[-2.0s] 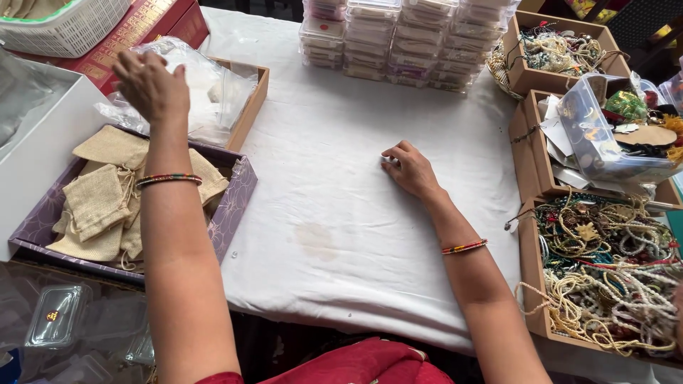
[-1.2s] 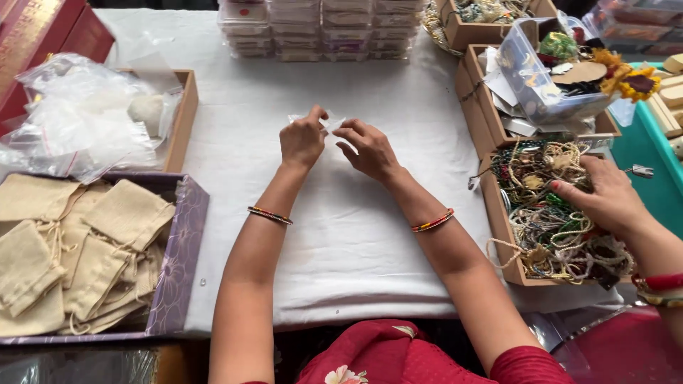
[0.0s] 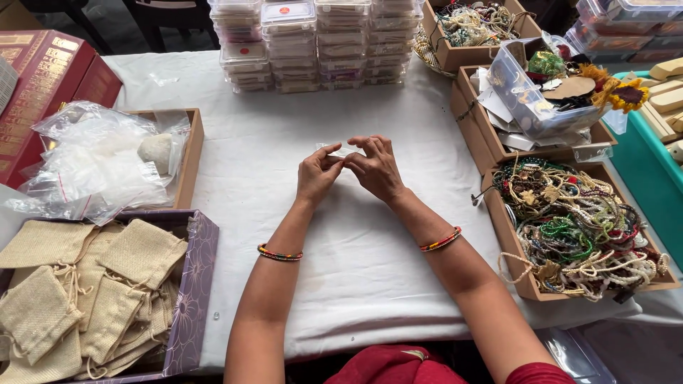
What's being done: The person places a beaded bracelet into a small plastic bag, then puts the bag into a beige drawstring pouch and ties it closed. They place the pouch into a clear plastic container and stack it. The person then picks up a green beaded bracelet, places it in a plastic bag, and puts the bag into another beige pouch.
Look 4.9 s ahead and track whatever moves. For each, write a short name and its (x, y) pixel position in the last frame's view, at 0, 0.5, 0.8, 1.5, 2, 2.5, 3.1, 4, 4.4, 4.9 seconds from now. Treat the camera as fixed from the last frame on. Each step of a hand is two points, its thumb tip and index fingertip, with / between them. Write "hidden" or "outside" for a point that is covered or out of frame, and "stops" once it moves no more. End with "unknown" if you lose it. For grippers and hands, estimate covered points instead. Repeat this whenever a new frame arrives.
small clear plastic bag: (337, 153) (330, 158) (318, 145) (313, 151) (244, 154) stops
green beaded bracelet: (562, 234) (562, 234) (562, 234) (562, 234) (562, 234) (589, 247) (522, 83) (332, 166) (331, 155) (339, 157)
left hand: (342, 161)/(339, 145) (319, 146)/(316, 146) (323, 155)/(329, 148) (327, 161)/(332, 161) (342, 169)/(338, 160) (340, 171)/(337, 163) (317, 142)/(310, 142) (342, 178)/(333, 155) (291, 145)/(293, 133) (311, 155)/(309, 145)
right hand: (342, 164)/(347, 161) (342, 170)/(342, 171) (339, 179)/(338, 162) (390, 165)/(395, 150) (565, 229)/(552, 190) (586, 236)/(568, 229) (524, 72)/(527, 60) (349, 155)/(348, 152) (379, 133)/(382, 129) (366, 146)/(367, 130)

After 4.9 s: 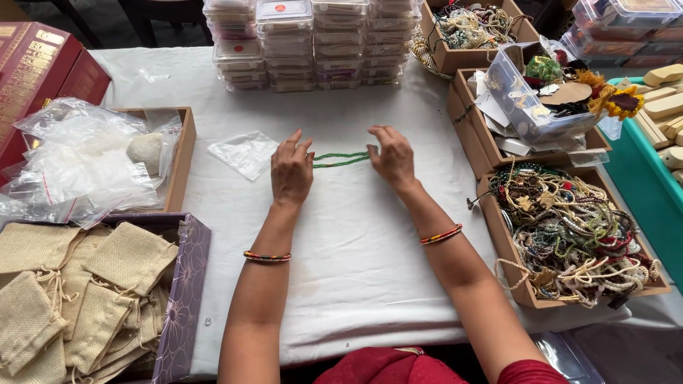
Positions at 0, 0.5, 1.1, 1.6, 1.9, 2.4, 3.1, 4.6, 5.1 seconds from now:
left hand: (311, 156)/(308, 146) (333, 172)/(318, 147) (318, 165)/(322, 170) (316, 163)/(304, 143) (307, 166)/(307, 142) (306, 163)/(310, 160) (329, 168)/(312, 144) (340, 171)/(333, 158) (330, 164)/(325, 151)
right hand: (366, 148)/(368, 132) (350, 165)/(359, 141) (366, 151)/(380, 155) (335, 173)/(338, 144) (369, 153)/(387, 132) (370, 130)/(374, 106) (361, 160)/(384, 137) (359, 161)/(370, 138) (367, 154)/(368, 144)

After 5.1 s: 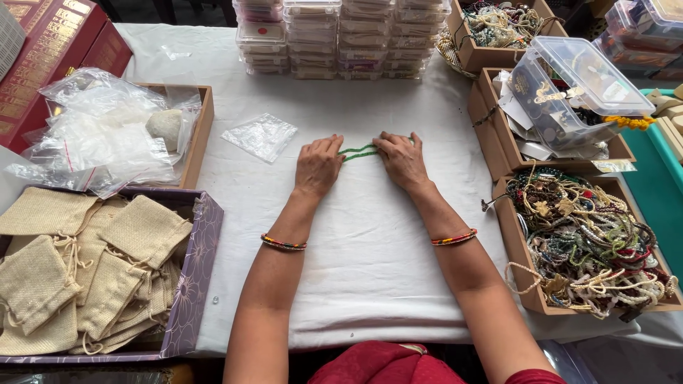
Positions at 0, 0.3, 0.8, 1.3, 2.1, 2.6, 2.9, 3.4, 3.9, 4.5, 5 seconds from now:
green beaded bracelet: (359, 151) (353, 157) (351, 146) (357, 149) (343, 144) (344, 143) (344, 143) (330, 148) (343, 147) (329, 145) (323, 139)
left hand: (340, 155)/(336, 141) (321, 152)/(324, 152) (328, 152)/(327, 148) (349, 163)/(344, 141) (328, 145)/(304, 140) (340, 155)/(321, 133) (321, 144)/(304, 130) (313, 138)/(309, 138) (343, 134)/(344, 132) (324, 125)/(331, 123) (314, 121)/(320, 117)
right hand: (379, 147)/(381, 138) (379, 151)/(376, 151) (372, 150)/(375, 152) (357, 166)/(364, 135) (378, 155)/(372, 154) (357, 158)/(369, 132) (366, 150)/(388, 122) (341, 136)/(347, 131) (342, 125)/(339, 115) (327, 143)/(331, 138) (327, 145)/(330, 141)

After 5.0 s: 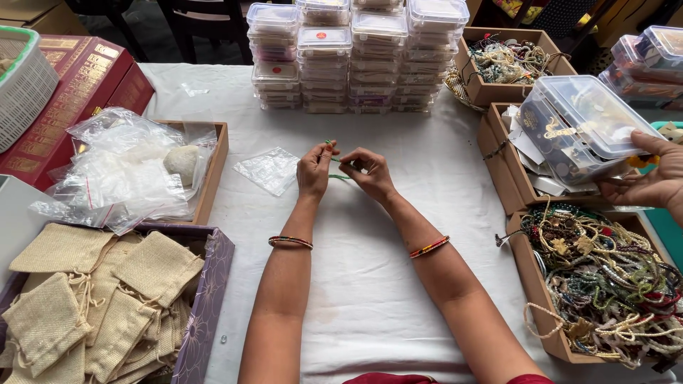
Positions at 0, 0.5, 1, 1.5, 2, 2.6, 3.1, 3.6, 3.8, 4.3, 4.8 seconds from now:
green beaded bracelet: (336, 162) (338, 150) (347, 150) (350, 154) (346, 158) (348, 158) (342, 161) (336, 166) (335, 170) (335, 169) (347, 156)
tiny clear plastic bag: hidden hidden hidden hidden hidden hidden hidden hidden hidden (215, 121) (325, 152)
left hand: (328, 144)/(334, 141) (337, 151)/(341, 132) (350, 153)/(354, 153) (353, 163)/(353, 153) (344, 165)/(347, 163) (348, 160)/(347, 152) (342, 156)/(338, 154) (250, 134)/(221, 112) (250, 137)/(222, 122) (237, 146)/(226, 142) (323, 165)/(314, 146)
right hand: (340, 168)/(343, 164) (348, 166)/(349, 158) (361, 152)/(366, 152) (357, 164)/(358, 164) (348, 167)/(344, 150) (354, 159)/(352, 150) (346, 159)/(340, 148) (340, 164)/(334, 155) (340, 167)/(333, 158) (342, 168)/(334, 159) (350, 158)/(347, 147)

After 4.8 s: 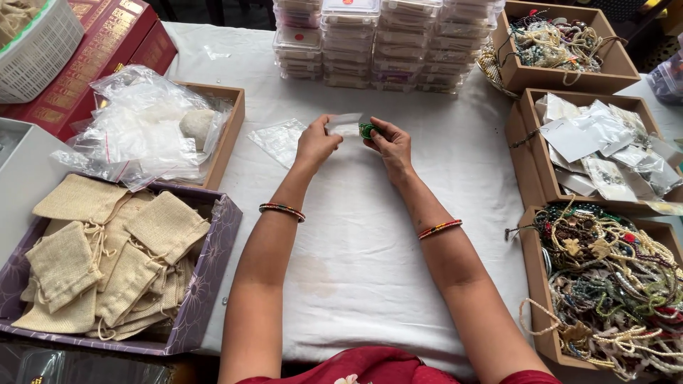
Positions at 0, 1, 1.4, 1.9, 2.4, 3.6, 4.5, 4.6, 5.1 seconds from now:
green beaded bracelet: (366, 130) (366, 132) (350, 149) (348, 154) (348, 151) (350, 142) stops
tiny clear plastic bag: (344, 125) (346, 125) (351, 128) (351, 140) (350, 136) (352, 126) hidden hidden hidden
left hand: (340, 137)/(334, 117) (345, 135)/(345, 136) (344, 135)/(344, 129) (339, 137)/(341, 135) (339, 133)/(338, 127) (344, 135)/(339, 119) (216, 123)/(204, 114) (207, 123)/(201, 123) (291, 104)/(288, 99)
right hand: (369, 133)/(367, 121) (374, 133)/(370, 120) (356, 149)/(347, 138) (357, 156)/(343, 149) (352, 152)/(341, 145) (352, 144)/(347, 137) stops

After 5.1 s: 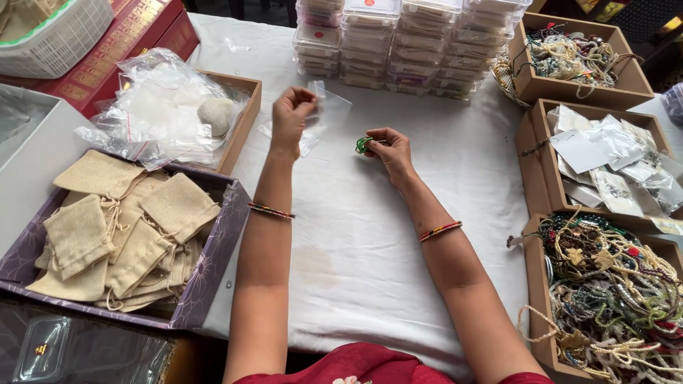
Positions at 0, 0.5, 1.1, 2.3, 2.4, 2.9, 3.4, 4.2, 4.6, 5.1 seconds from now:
green beaded bracelet: (363, 144) (388, 132) (388, 128) (366, 137) (364, 141) (364, 146) (377, 146) (369, 153) (376, 158) (374, 158)
small clear zip bag: (328, 106) (354, 143) (358, 140) (358, 123) (367, 124) (361, 124) (367, 146) (369, 137) (370, 146) (369, 146)
left hand: (313, 100)/(310, 95) (366, 137)/(358, 123) (360, 152)/(358, 150) (356, 145)/(361, 135) (358, 146)/(364, 135) (359, 134)/(364, 127) (369, 140)/(375, 135) (366, 134)/(367, 133) (369, 139)/(370, 136) (369, 142)/(368, 130)
right hand: (368, 140)/(367, 133) (394, 130)/(394, 125) (394, 128)/(395, 122) (368, 140)/(367, 134) (367, 141)/(366, 134) (369, 144)/(364, 143) (375, 149)/(380, 142) (383, 134)/(386, 120) (380, 135)/(377, 133) (376, 143)/(374, 137)

